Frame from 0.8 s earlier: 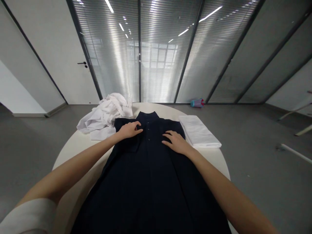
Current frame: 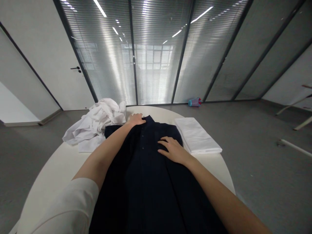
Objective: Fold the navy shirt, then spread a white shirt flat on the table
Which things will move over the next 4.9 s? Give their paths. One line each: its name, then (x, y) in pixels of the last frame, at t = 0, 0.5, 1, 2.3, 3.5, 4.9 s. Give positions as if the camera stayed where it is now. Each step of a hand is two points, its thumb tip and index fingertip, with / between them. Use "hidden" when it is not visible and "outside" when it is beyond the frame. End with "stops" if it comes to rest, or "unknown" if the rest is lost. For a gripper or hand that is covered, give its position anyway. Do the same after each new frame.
navy shirt: (149, 172) (147, 176) (148, 177) (145, 180) (145, 181) (156, 179)
left hand: (145, 121)/(142, 116) (145, 130)/(142, 131) (152, 129)/(154, 122) (130, 124)/(128, 122) (140, 133)/(140, 126) unknown
right hand: (159, 151)/(157, 143) (160, 151)/(157, 143) (160, 151)/(157, 144) (142, 134)/(146, 126) (142, 132)/(146, 125) (173, 124)/(174, 119)

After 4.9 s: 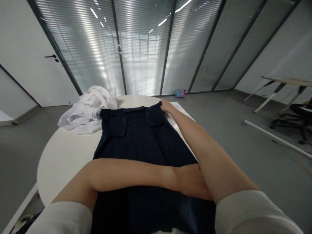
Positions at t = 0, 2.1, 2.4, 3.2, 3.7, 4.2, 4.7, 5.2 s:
navy shirt: (149, 153) (146, 181) (144, 175) (142, 183) (145, 190) (135, 202) (123, 195) (128, 173)
right hand: (160, 107)/(160, 103) (226, 221)/outside (227, 233)/(216, 226) outside unknown

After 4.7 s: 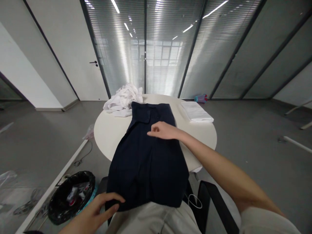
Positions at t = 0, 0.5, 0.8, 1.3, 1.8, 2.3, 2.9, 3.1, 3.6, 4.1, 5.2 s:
navy shirt: (150, 155) (150, 148) (151, 150) (150, 151) (154, 154) (153, 145) (158, 139) (159, 134) (159, 137) (159, 136) (161, 133)
left hand: (118, 203)/(121, 200) (151, 195)/(151, 189) (160, 193)/(158, 192) (171, 198)/(174, 207) (133, 115)/(134, 117) (140, 104)/(140, 102) (162, 111)/(164, 110) (168, 140)/(177, 140) (172, 160)/(177, 159) (167, 158)/(170, 160) (138, 118)/(135, 121)
right hand: (148, 135)/(154, 137) (156, 109)/(161, 106) (157, 109)/(161, 106) (155, 105)/(159, 105) (163, 106)/(169, 107) (171, 104)/(174, 102) (169, 101)/(170, 99) (169, 106)/(167, 104) (175, 117)/(173, 114) (191, 188)/(193, 181) (136, 144)/(128, 145)

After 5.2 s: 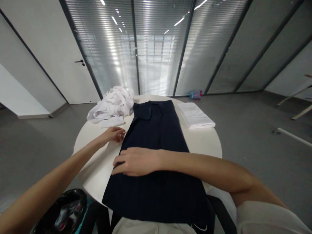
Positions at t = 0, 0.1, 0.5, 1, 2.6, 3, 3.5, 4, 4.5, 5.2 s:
navy shirt: (156, 148) (156, 151) (155, 151) (158, 145) (165, 143) (166, 145) (166, 142) (163, 135) (168, 146) (166, 156)
left hand: (127, 131)/(125, 133) (129, 131)/(127, 132) (135, 116)/(133, 116) (141, 109)/(139, 104) (162, 109)/(163, 108) (168, 124)/(171, 118) (157, 109)/(154, 105) (156, 108)/(157, 106) (150, 166)/(163, 167) (143, 187)/(157, 185)
right hand: (123, 172)/(114, 173) (112, 187)/(100, 195) (104, 219)/(103, 210) (122, 194)/(129, 195) (175, 201)/(176, 198) (179, 201)/(185, 200) (147, 175)/(139, 150) (150, 175)/(139, 155) (194, 155)/(184, 155) (207, 185)/(195, 183)

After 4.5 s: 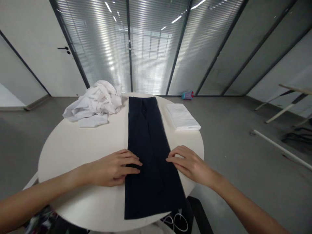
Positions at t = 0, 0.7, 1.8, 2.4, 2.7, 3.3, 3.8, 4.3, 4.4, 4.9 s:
navy shirt: (149, 151) (146, 162) (145, 136) (144, 137) (145, 133) (144, 137) (144, 143) stops
left hand: (128, 173)/(142, 174) (117, 198)/(132, 195) (130, 149)/(124, 135) (128, 150)/(130, 141) (142, 151)/(143, 136) (127, 172)/(136, 156) (122, 175)/(123, 175) (136, 174)/(142, 157) (139, 174)/(144, 154) (138, 177)/(143, 157)
right hand: (174, 161)/(165, 161) (185, 192)/(174, 190) (166, 148)/(168, 137) (165, 149)/(163, 137) (146, 148)/(146, 136) (159, 170)/(156, 156) (163, 175)/(164, 174) (156, 175)/(152, 155) (155, 173)/(152, 153) (157, 170)/(155, 154)

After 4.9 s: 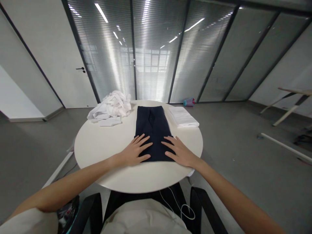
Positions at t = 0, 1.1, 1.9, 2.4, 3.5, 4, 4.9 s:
navy shirt: (154, 133) (154, 132) (146, 145) (131, 138) (161, 156) (174, 149) (164, 143)
left hand: (149, 158)/(153, 144) (136, 139)/(139, 134) (120, 165)/(134, 169) (115, 174)/(119, 161) (108, 159)/(117, 158) unknown
right hand: (164, 153)/(161, 143) (171, 135)/(170, 132) (156, 160)/(152, 154) (165, 121)/(165, 119) (205, 165)/(200, 163) (196, 173)/(190, 167) (158, 123)/(156, 114)

